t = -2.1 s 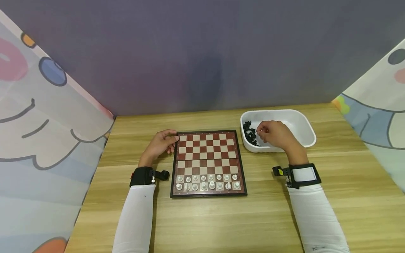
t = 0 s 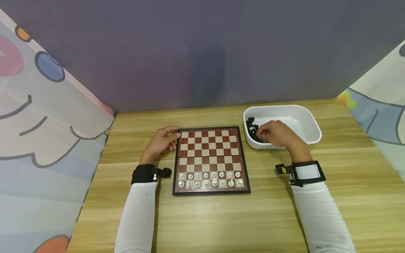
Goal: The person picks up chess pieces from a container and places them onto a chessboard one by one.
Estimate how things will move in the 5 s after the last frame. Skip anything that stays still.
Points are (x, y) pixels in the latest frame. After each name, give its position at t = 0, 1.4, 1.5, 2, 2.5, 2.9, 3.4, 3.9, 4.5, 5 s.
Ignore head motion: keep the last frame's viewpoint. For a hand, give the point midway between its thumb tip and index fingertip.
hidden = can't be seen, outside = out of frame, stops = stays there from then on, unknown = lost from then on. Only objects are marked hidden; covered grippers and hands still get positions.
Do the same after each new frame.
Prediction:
black chess pawn: hidden hidden hidden hidden hidden hidden (240, 129) (234, 135) (233, 138) (233, 139)
right hand: (262, 137) (262, 132) (262, 131) (261, 127) (258, 127) (252, 125) (242, 129) (236, 134) (234, 136) (234, 137)

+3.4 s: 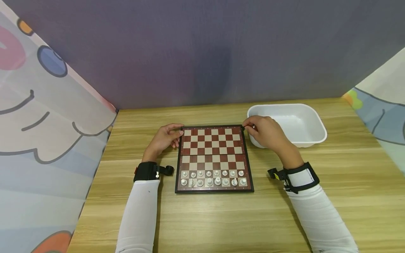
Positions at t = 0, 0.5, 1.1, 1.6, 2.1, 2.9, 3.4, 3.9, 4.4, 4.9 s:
black chess pawn: (244, 128) (238, 134) stops
right hand: (246, 127) (240, 132) (238, 135) (238, 136) (237, 136) (238, 136) (239, 132) (251, 121) (261, 119) (265, 121)

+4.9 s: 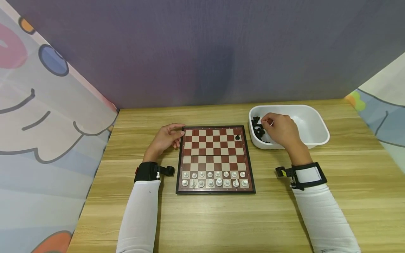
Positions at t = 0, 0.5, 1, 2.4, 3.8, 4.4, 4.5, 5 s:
right hand: (266, 121) (266, 124) (266, 123) (260, 117) (261, 118) (262, 113) (262, 113) (253, 112)

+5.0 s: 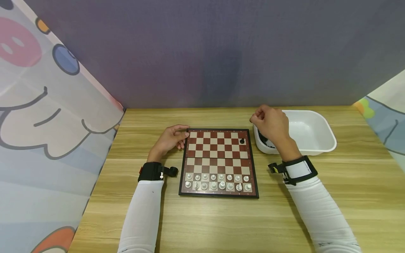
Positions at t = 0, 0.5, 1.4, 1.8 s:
black chess bishop: (251, 120) (239, 123) (227, 125) (221, 127)
right hand: (259, 116) (245, 119) (230, 120) (223, 123)

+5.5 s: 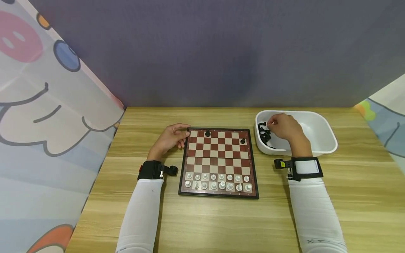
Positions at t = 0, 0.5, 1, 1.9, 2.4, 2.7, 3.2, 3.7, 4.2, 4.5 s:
tall black chess piece: hidden hidden (270, 139) (271, 137) (274, 128) (270, 122) (257, 111) (244, 114) (240, 115) (235, 115)
right hand: (271, 125) (273, 130) (273, 132) (276, 128) (279, 123) (276, 117) (264, 110) (249, 114) (245, 113) (239, 114)

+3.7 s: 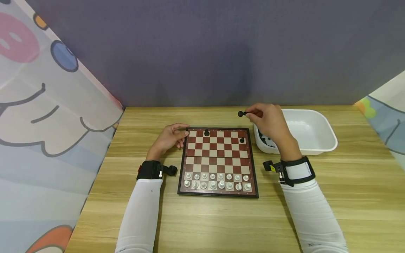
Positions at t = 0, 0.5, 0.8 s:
tall black chess piece: (243, 113) (239, 114) (234, 114)
right hand: (248, 113) (244, 112) (238, 113)

